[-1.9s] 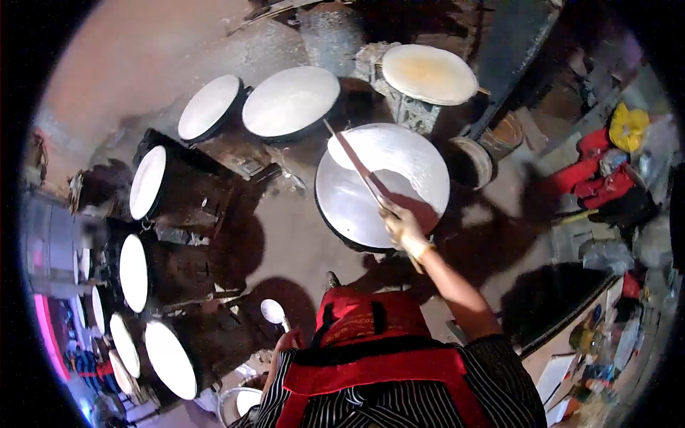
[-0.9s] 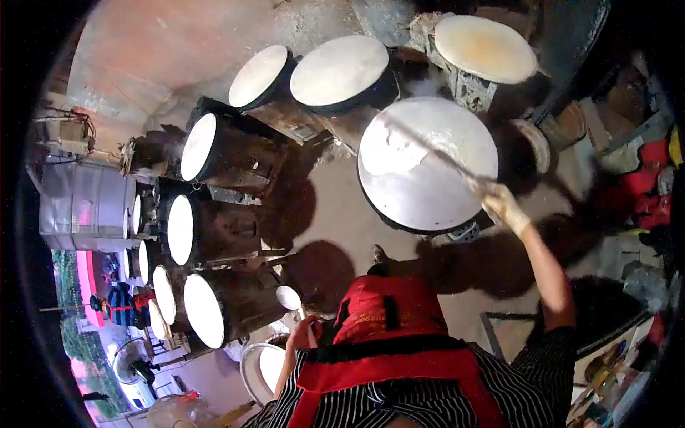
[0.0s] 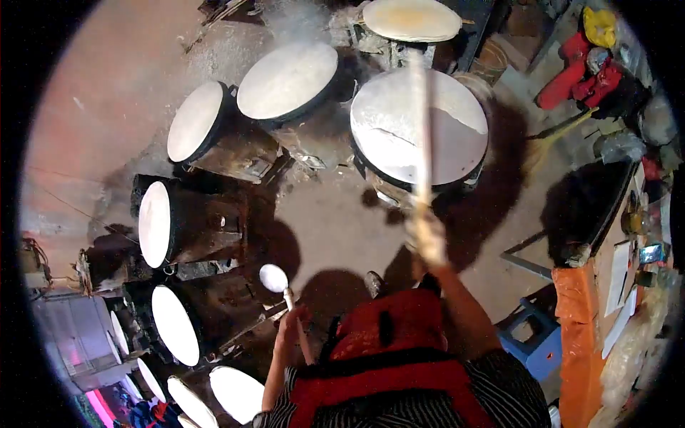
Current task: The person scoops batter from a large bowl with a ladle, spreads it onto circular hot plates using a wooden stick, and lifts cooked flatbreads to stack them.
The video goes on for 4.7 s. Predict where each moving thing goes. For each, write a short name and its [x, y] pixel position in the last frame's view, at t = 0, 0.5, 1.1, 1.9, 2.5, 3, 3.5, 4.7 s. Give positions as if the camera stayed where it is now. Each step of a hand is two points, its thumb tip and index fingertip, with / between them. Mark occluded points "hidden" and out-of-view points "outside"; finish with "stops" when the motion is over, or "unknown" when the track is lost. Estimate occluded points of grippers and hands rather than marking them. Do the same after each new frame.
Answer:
metal ladle with white handle: [288, 297] [274, 333] [308, 299] [355, 256] [348, 234] [378, 196] [404, 153] [257, 412]
flat wooden spreading stick: [422, 160] [369, 173] [423, 189] [460, 145] [476, 169] [453, 180] [436, 183] [218, 337]
left hand: [298, 314]/[306, 310] [279, 364]/[284, 365] [323, 315]/[328, 313] [378, 272]/[375, 277] [363, 246]/[364, 248] [385, 207]/[387, 211] [419, 166]/[423, 167] [257, 401]/[262, 402]
right hand: [422, 220]/[414, 212] [360, 201]/[361, 195] [432, 222]/[427, 216] [466, 165]/[462, 165] [464, 192]/[461, 184] [472, 214]/[468, 204] [449, 215]/[445, 211] [245, 311]/[244, 304]

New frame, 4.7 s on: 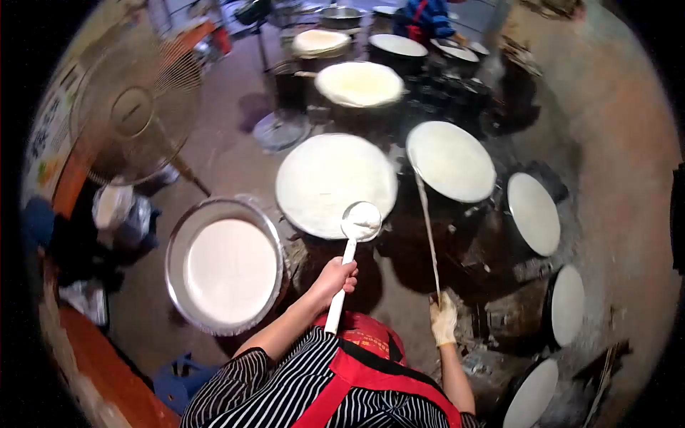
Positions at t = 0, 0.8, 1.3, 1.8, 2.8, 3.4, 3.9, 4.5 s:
metal ladle with white handle: [350, 250] [279, 347] [253, 314] [237, 290] [292, 248] [291, 237] [294, 235] [218, 301]
flat wooden spreading stick: [431, 244] [304, 245] [335, 114] [307, 111] [285, 129] [313, 33] [333, 103] [283, 194]
round thin flatbread: [336, 185] [336, 185] [336, 185] [330, 184] [333, 184] [370, 35] [348, 83] [348, 83]
left hand: [363, 269]/[359, 273] [283, 347]/[288, 346] [254, 319]/[260, 316] [241, 293]/[245, 294] [298, 248]/[299, 249] [293, 240]/[298, 239] [293, 242]/[300, 236] [224, 307]/[218, 299]
right hand: [436, 305]/[440, 304] [352, 226]/[342, 216] [366, 133]/[362, 129] [350, 130]/[346, 129] [338, 128]/[333, 127] [381, 17]/[373, 13] [368, 100]/[363, 92] [325, 200]/[319, 196]

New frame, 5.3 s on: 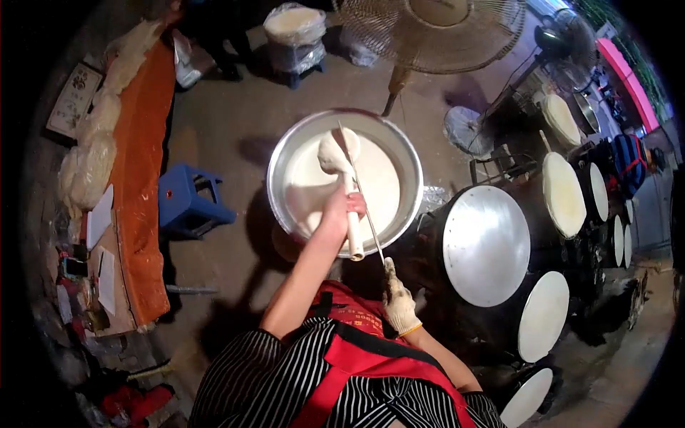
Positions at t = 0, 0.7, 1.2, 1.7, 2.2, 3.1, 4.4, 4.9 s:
metal ladle with white handle: [346, 182] [337, 151] [513, 225] [490, 223] [527, 221] [434, 175] [557, 426] [570, 418]
flat wooden spreading stick: [369, 214] [408, 161] [529, 247] [483, 281] [497, 292] [485, 259] [486, 268] [498, 255]
left hand: [342, 180]/[352, 188] [339, 152]/[340, 163] [484, 232]/[493, 216] [472, 239]/[474, 230] [499, 216]/[510, 216] [433, 199]/[418, 224] unknown
right hand: [387, 292]/[392, 262] [416, 266]/[430, 238] [506, 302]/[520, 285] [459, 319]/[468, 311] [481, 317]/[482, 310] [474, 272]/[480, 267] [498, 303]/[495, 293] [510, 286]/[502, 280]

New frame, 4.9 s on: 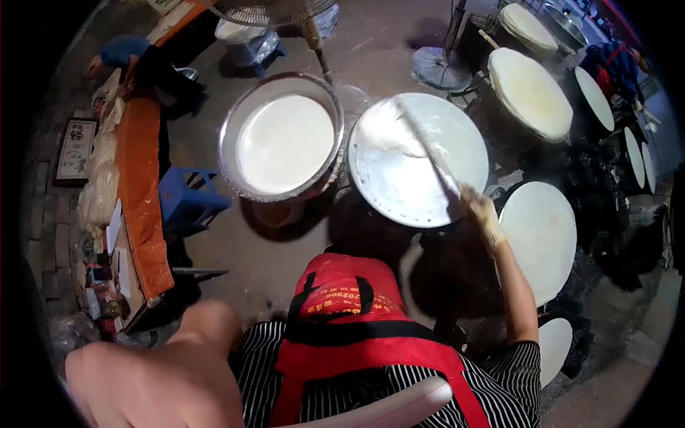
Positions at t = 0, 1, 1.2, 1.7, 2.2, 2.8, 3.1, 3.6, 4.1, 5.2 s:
metal ladle with white handle: [385, 411] [198, 190] [191, 210] [214, 202] [239, 211] [287, 225] [300, 224] [319, 215] [326, 209] [279, 195]
flat wooden spreading stick: [437, 164] [350, 155] [355, 131] [354, 218] [385, 227] [399, 221] [442, 214] [419, 230] [423, 218] [411, 239]
right hand: [463, 198]/[456, 194] [332, 176]/[336, 171] [344, 144]/[341, 143] [361, 215]/[355, 211] [381, 235]/[375, 233] [408, 265]/[405, 259] [439, 232]/[440, 223] [420, 240]/[429, 232] [417, 249]/[423, 241] [383, 264]/[397, 257]

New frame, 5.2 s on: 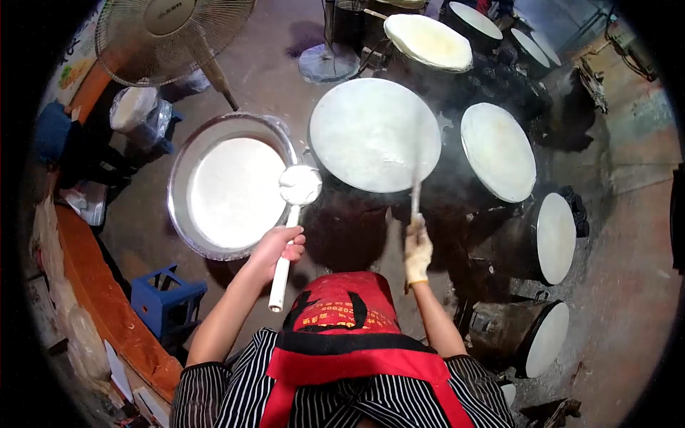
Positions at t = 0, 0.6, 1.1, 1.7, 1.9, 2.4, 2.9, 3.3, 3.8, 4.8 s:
metal ladle with white handle: [293, 218] [399, 200] [455, 168] [452, 164] [459, 157] [500, 163] [576, 210] [566, 196] [539, 212] [493, 250]
flat wooden spreading stick: [415, 198] [472, 161] [515, 113] [544, 67] [526, 99] [542, 137] [562, 241] [550, 242] [545, 235] [547, 241]
round thin flatbread: [498, 152] [498, 152] [516, 145] [479, 48] [471, 69] stops
left hand: [301, 228]/[298, 233] [396, 209]/[403, 211] [457, 173]/[460, 175] [460, 175]/[458, 181] [468, 166]/[465, 171] [508, 179]/[501, 175] [569, 220]/[569, 211] [560, 208]/[559, 200] [538, 217]/[534, 226] [499, 260]/[495, 265]
right hand: [406, 232]/[412, 220] [490, 195]/[498, 181] [548, 130]/[547, 127] [530, 73]/[524, 77] [509, 102]/[506, 105] [547, 164]/[538, 164] [562, 279]/[561, 268] [540, 266]/[542, 261] [541, 243]/[539, 239] [550, 237]/[541, 237]

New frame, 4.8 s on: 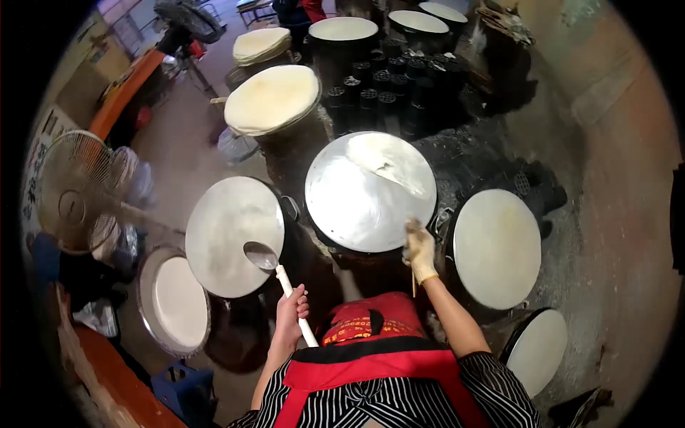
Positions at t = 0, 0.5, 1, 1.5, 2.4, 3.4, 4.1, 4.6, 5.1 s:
metal ladle with white handle: [284, 280] [310, 309] [309, 318] [312, 325] [253, 306] [236, 334] [293, 316] [316, 317] [294, 312]
flat wooden spreading stick: [410, 227] [386, 211] [388, 214] [400, 187] [399, 284] [307, 251] [408, 268] [428, 218] [396, 233]
left hand: [300, 286]/[301, 293] [327, 308]/[331, 314] [325, 317]/[328, 317] [331, 324]/[330, 326] [267, 322]/[269, 319] [249, 348]/[252, 345] [310, 332]/[312, 328] [334, 328]/[335, 329] [307, 322]/[305, 324]
right hand: [408, 221]/[402, 225] [405, 223]/[400, 221] [424, 221]/[418, 218] [420, 193]/[416, 194] [397, 316]/[389, 305] [316, 273]/[315, 265] [411, 284]/[406, 279] [435, 230]/[427, 234] [400, 246]/[399, 238]

